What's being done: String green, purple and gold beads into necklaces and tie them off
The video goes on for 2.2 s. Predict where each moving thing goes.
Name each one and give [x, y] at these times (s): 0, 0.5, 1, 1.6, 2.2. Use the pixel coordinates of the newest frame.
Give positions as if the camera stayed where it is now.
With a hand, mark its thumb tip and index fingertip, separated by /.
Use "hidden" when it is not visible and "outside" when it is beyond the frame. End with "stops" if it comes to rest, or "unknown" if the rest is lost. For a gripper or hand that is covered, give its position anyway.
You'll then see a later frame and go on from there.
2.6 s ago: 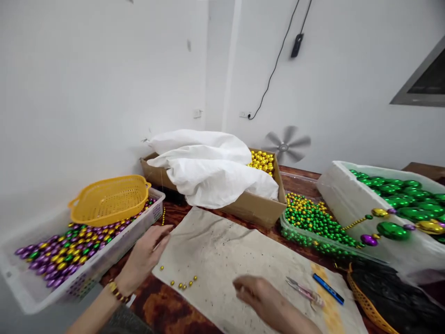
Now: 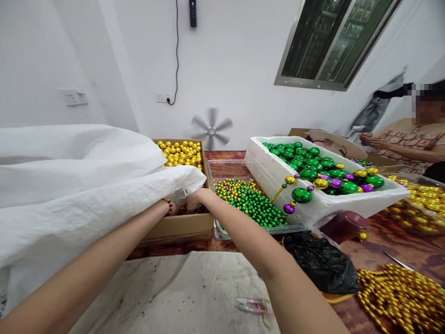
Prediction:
handful of large gold beads: hidden [194, 203] [203, 269] [191, 256] [179, 272]
pair of large gold beads: hidden hidden hidden [171, 260] [161, 281]

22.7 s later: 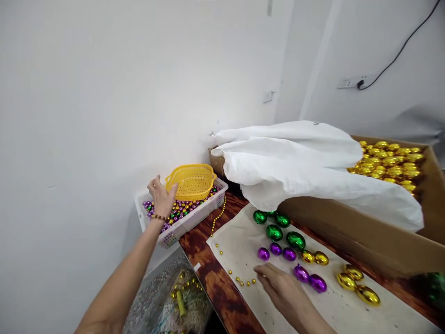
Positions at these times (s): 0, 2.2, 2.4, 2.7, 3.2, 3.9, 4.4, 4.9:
yellow plastic basket: [191, 182] [162, 192] stops
handful of small purple beads: hidden hidden [209, 188] [210, 193] [210, 193] hidden hidden [310, 309]
left hand: [179, 187]/[164, 178] [187, 201]/[191, 196] [195, 207]/[200, 200] [207, 198]/[214, 197] [207, 208]/[214, 210] [220, 228]/[225, 230] [282, 303]/[292, 307] [315, 324]/[327, 325]
right hand: [263, 275]/[255, 276] [200, 186]/[201, 188] [201, 181]/[201, 182] [198, 184]/[200, 185] [196, 185]/[197, 187] [207, 183]/[205, 183] [293, 271]/[287, 268] [343, 302]/[326, 284]

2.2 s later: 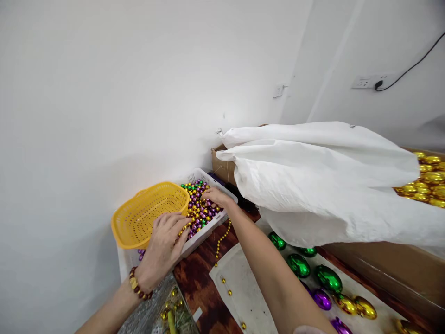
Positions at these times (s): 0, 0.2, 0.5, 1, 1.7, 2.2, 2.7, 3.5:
handful of small purple beads: hidden [210, 198] [211, 204] [212, 204] hidden hidden outside outside
left hand: [187, 230]/[193, 222] [201, 246]/[207, 232] [214, 225]/[222, 220] [215, 241]/[223, 240] [235, 273]/[239, 269] outside outside unknown
right hand: [201, 198]/[202, 201] [203, 192]/[202, 194] [200, 198]/[201, 199] [197, 199]/[197, 200] [212, 199]/[209, 198] [335, 333]/[323, 325] outside outside

